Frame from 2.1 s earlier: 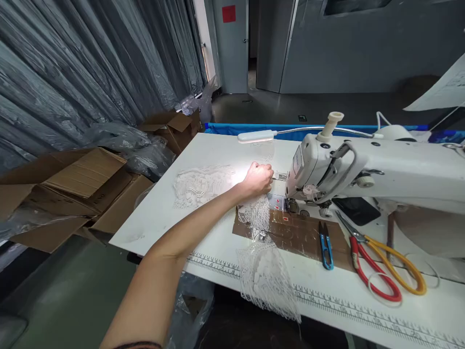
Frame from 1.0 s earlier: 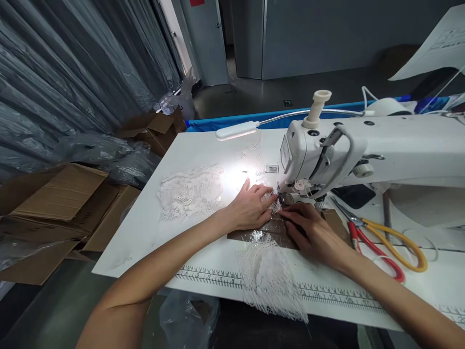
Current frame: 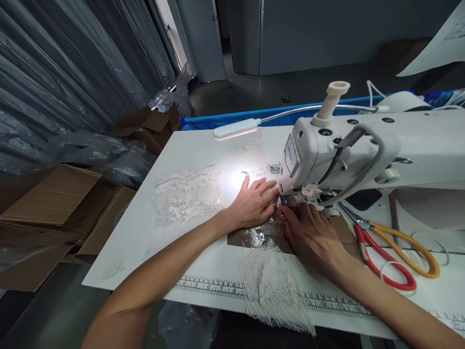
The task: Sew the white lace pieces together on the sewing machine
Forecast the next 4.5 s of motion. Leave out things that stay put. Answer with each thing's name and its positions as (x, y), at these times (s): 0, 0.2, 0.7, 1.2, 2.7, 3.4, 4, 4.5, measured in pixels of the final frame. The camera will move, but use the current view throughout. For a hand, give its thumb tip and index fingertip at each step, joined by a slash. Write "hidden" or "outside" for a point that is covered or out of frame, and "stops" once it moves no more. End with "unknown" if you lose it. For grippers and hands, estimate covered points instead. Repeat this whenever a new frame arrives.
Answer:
white fringed lace strip: (264, 240) (265, 240) (266, 242) (266, 241) (266, 211) (265, 214) (270, 212) (270, 212)
left hand: (276, 205)/(278, 198) (275, 204)/(278, 196) (275, 212)/(278, 211) (275, 213)/(281, 208) (289, 242)/(279, 223) (279, 232)/(287, 233) (286, 234)/(281, 223) (283, 237)/(285, 225)

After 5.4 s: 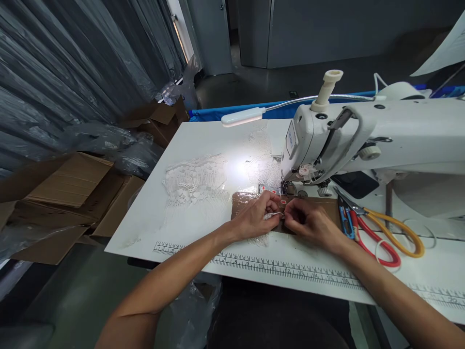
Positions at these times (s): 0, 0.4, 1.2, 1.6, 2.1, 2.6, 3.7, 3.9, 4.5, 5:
white fringed lace strip: (269, 197) (268, 198) (268, 194) (270, 197) (271, 200) (273, 205) (257, 206) (267, 210) (277, 210) (265, 194)
left hand: (281, 219)/(283, 204) (283, 215)/(287, 213) (283, 213)/(286, 215) (287, 225)/(290, 227) (283, 221)/(288, 211) (277, 223)/(269, 227) (267, 222)/(265, 224) (259, 220)/(258, 225) (295, 233)/(292, 226) (264, 205)/(264, 201)
right hand: (287, 218)/(288, 219) (294, 211)/(296, 213) (284, 212)/(287, 218) (298, 216)/(299, 219) (307, 218)/(311, 219) (299, 222)/(298, 213) unknown

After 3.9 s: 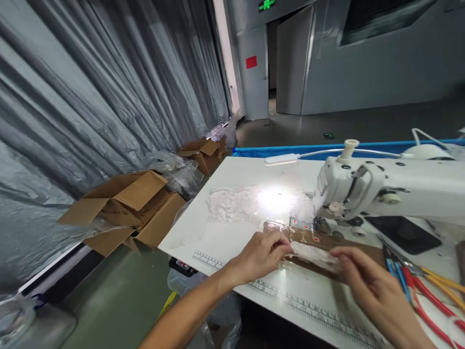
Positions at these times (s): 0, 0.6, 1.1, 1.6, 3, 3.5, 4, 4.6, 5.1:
white fringed lace strip: (299, 238) (310, 239) (298, 221) (308, 242) (301, 230) (302, 232) (307, 229) (303, 224) (298, 223)
left hand: (292, 244)/(290, 249) (329, 266)/(326, 260) (297, 229)/(297, 227) (320, 258)/(307, 249) (315, 235)/(314, 225) (314, 238)/(310, 226) (308, 226)/(307, 221) (319, 250)/(320, 241) (324, 254)/(319, 256)
right hand: (337, 258)/(329, 253) (338, 259)/(326, 255) (411, 246)/(398, 247) (365, 266)/(351, 265) (317, 238)/(309, 235) (324, 236)/(324, 244) (333, 229)/(323, 237) (374, 293)/(364, 299) (366, 247)/(353, 247)

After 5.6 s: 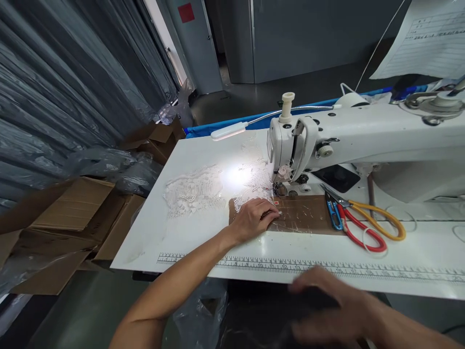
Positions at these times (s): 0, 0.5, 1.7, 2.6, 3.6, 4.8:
white fringed lace strip: (258, 194) (258, 195) (261, 205) (263, 206) (262, 206) (259, 203)
left hand: (280, 215)/(277, 217) (278, 216)/(277, 219) (246, 204)/(246, 202) (267, 235)/(269, 238) stops

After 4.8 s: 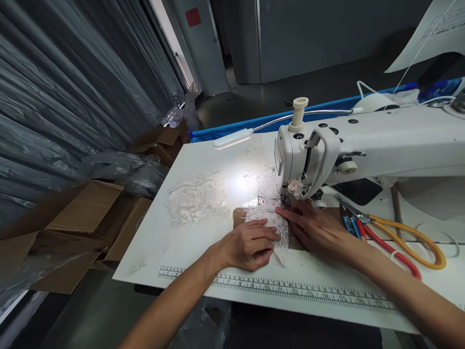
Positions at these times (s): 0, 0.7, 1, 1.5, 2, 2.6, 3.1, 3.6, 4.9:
white fringed lace strip: (267, 215) (267, 213) (267, 216) (268, 215) (267, 212) (269, 212) (270, 209) (269, 207) (269, 202)
left hand: (271, 251)/(275, 254) (269, 251)/(272, 254) (269, 250)/(273, 254) (269, 249)/(273, 253) (283, 245)/(284, 235) (283, 230)/(280, 213) (280, 221)/(283, 208) (280, 221)/(284, 206) (282, 222)/(284, 216)
right hand: (296, 225)/(277, 212) (296, 223)/(280, 206) (312, 224)/(296, 212) (303, 242)/(283, 228) (300, 240)/(282, 230) (301, 238)/(281, 229) (299, 230)/(281, 221) (298, 229)/(282, 220) (299, 229)/(284, 218)

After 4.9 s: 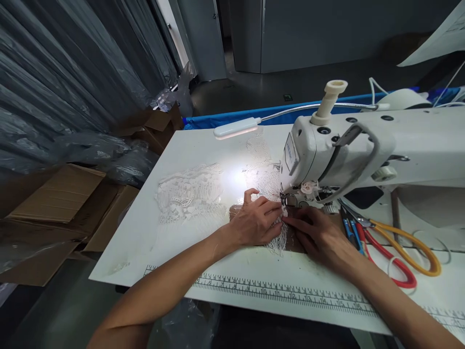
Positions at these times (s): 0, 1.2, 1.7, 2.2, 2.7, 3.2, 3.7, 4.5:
left hand: (282, 224)/(283, 217) (282, 218)/(278, 208) (280, 223)/(284, 208) (272, 237)/(273, 228) (276, 223)/(274, 226) (281, 225)/(279, 226) (282, 228)/(279, 229) (282, 229)/(281, 229)
right hand: (298, 231)/(283, 218) (314, 228)/(301, 211) (313, 229)/(301, 214) (311, 230)/(297, 222) (306, 232)/(292, 225) (297, 223)/(284, 212) (303, 226)/(287, 216) (304, 237)/(284, 232)

